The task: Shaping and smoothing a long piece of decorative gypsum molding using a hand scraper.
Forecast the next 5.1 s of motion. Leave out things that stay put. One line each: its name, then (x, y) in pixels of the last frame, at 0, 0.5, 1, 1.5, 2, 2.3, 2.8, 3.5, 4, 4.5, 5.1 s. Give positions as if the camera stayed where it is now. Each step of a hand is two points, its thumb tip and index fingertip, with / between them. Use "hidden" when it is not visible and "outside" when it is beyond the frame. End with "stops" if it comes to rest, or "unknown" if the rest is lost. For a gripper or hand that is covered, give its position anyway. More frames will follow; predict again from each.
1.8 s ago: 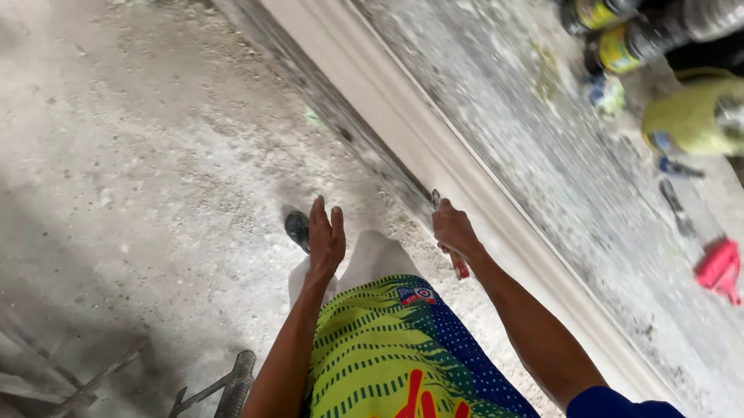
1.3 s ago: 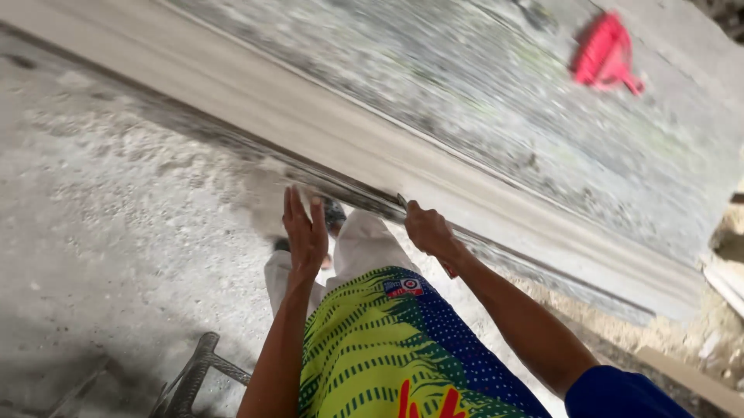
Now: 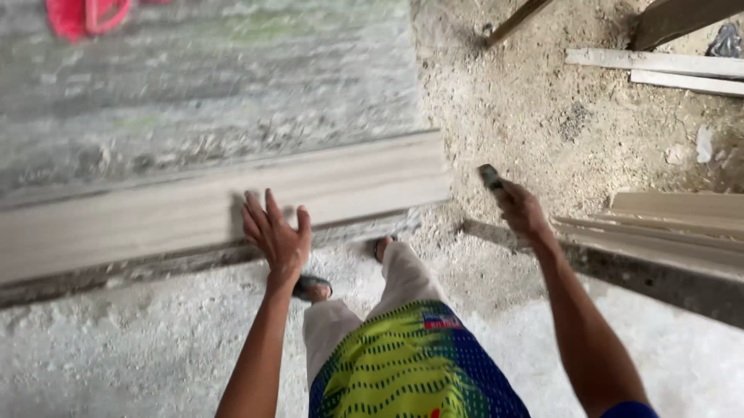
red-handled metal scraper: (502, 194) (426, 92) (445, 77) (436, 89) (469, 45) (492, 109) (457, 159) (540, 160) (413, 154) (414, 152) (526, 135)
left hand: (304, 209)/(266, 191) (358, 188)/(310, 168) (359, 186)/(311, 166) (357, 185)/(312, 168) (352, 192)/(310, 171) (357, 185)/(311, 166) (344, 176)/(312, 162) (324, 171)/(298, 151) stops
right hand: (498, 190)/(491, 186) (424, 81)/(429, 92) (445, 62)/(433, 66) (437, 100)/(421, 91) (462, 45)/(457, 35) (492, 106)/(480, 90) (455, 155)/(449, 152) (499, 156)/(503, 152) (407, 152)/(403, 139) (394, 145)/(399, 140) (502, 143)/(506, 140)

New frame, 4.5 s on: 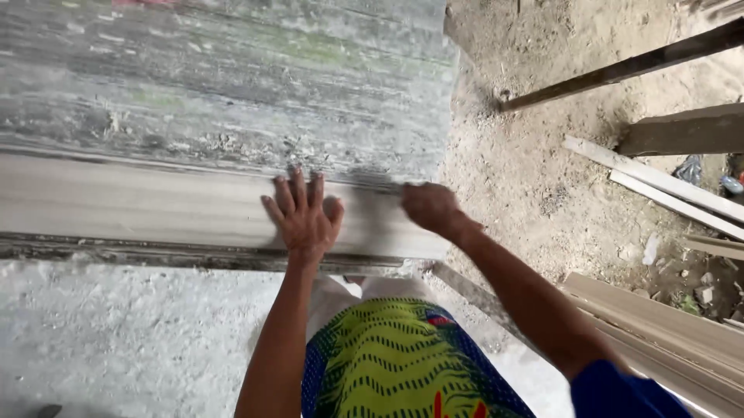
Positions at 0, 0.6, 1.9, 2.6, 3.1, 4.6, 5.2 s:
red-handled metal scraper: (424, 201) (524, 212) (440, 192) (516, 205) (451, 133) (411, 199) (514, 208)
right hand: (408, 189)/(413, 185) (501, 212)/(505, 210) (435, 191)/(433, 193) (480, 183)/(493, 198) (456, 116)/(447, 126) (403, 202)/(402, 189) (498, 212)/(491, 196)

